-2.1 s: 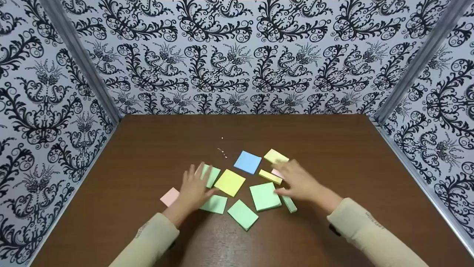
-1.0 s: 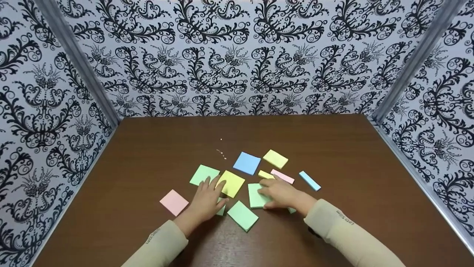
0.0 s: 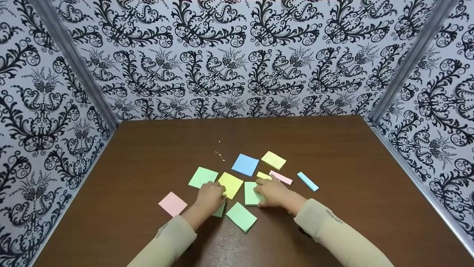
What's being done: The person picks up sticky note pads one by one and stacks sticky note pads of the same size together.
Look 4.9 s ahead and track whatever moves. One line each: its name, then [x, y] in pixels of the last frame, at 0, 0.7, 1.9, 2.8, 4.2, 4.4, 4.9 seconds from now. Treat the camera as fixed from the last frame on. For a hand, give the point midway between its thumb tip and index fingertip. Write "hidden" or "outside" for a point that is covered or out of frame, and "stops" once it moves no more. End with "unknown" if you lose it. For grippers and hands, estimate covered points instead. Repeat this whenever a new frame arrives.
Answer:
yellow square sticky note pad: [229, 185] [229, 185] [227, 183] [250, 173] [260, 192] stops
left hand: [225, 198] [246, 205] [245, 202] [244, 203] [244, 206] stops
right hand: [258, 200] [258, 200] [241, 186] [263, 166] [261, 196] [259, 197] [256, 196]

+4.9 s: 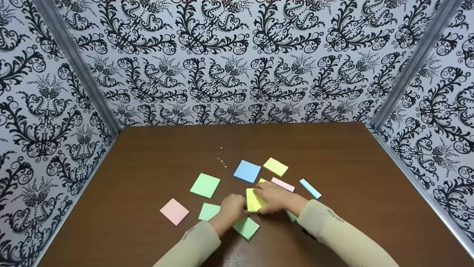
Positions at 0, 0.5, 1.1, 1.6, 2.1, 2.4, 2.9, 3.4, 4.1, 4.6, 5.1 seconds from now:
right hand: [258, 203] [259, 204] [258, 204] [258, 204] [257, 204] [257, 203] [257, 204] [257, 202] [255, 197] [248, 176] [249, 177]

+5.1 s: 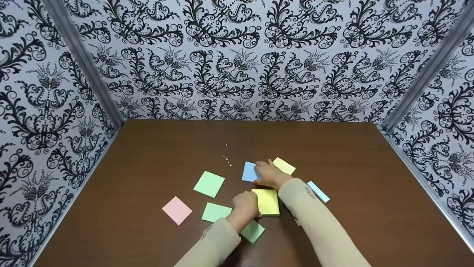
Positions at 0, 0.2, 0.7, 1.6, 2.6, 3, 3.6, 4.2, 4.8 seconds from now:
blue square sticky note pad: [254, 172] [254, 172] [254, 175] [269, 195] [265, 201] stops
right hand: [255, 177] [251, 176] [248, 177] [264, 197] [259, 205] stops

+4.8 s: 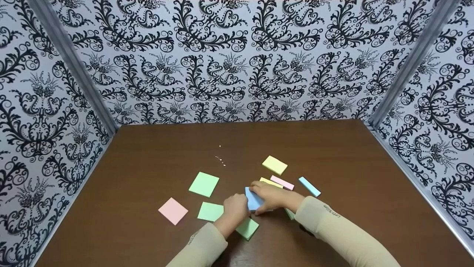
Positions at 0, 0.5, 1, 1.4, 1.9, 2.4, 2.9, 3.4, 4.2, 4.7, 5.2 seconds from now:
green square sticky note pad: [204, 184] [204, 184] [204, 184] [204, 184] [204, 184] [205, 182] [231, 174] [238, 173] [242, 174] [244, 175] [251, 167]
left hand: [247, 210] [250, 206] stops
right hand: [253, 203] [253, 202] [253, 202] [260, 203] [231, 186] [222, 190] [247, 179] [246, 178] [240, 177] [238, 176] [246, 169]

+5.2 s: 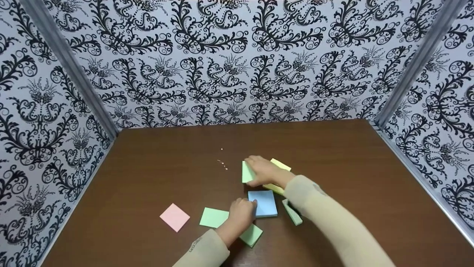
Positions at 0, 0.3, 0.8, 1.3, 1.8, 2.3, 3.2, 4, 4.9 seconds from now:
green square sticky note pad: [253, 171] [267, 182] [265, 199] [263, 203] stops
right hand: [249, 174] [260, 184] [261, 202] [258, 206] [256, 206] [256, 206] [255, 206] [255, 208] [260, 198]

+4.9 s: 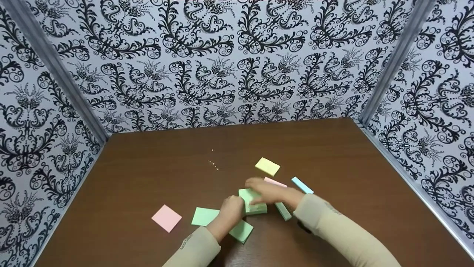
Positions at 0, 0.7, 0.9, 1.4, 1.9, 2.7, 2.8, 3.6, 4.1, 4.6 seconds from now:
narrow blue sticky note pad: [302, 186] [302, 186] [302, 186] [302, 186] [304, 192] [292, 201] [291, 201] [288, 201] stops
right hand: [250, 195] [285, 186] [293, 182] [302, 188] [302, 192] [289, 204] [288, 204] [285, 204] [286, 209] [290, 217]

